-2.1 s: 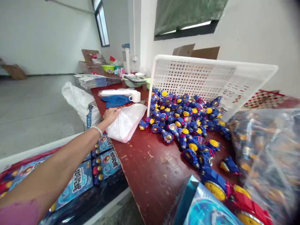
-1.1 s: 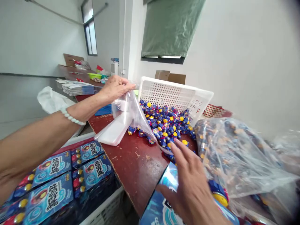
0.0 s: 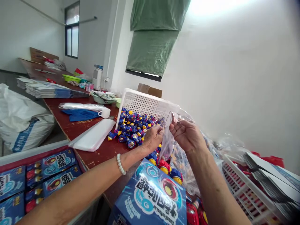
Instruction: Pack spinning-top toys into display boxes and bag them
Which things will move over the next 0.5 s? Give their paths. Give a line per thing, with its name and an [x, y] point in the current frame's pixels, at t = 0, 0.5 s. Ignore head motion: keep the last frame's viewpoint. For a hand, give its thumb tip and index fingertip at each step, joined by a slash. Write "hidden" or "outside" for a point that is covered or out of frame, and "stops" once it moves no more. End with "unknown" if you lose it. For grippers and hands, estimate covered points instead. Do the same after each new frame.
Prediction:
clear plastic bag: [169, 136] [191, 144]
left hand: [164, 132]/[164, 133] [175, 126]/[177, 127]

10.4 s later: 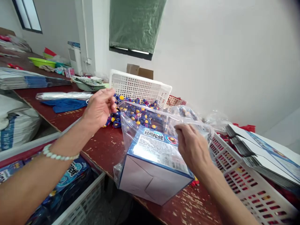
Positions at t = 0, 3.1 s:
right hand: [174, 136]/[170, 135] [174, 156]/[173, 156]

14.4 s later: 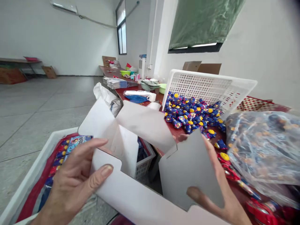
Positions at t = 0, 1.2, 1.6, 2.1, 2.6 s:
empty folding cardboard display box: [143, 169] [131, 183] [136, 190] [131, 189] [135, 193]
left hand: [109, 165]/[107, 144] [118, 177]/[122, 169] [139, 187]/[134, 195] [138, 186]/[138, 192] unknown
right hand: [189, 183]/[196, 133] [171, 178]/[176, 140] [184, 198]/[177, 147] [153, 182]/[160, 147] [160, 164]/[165, 156]

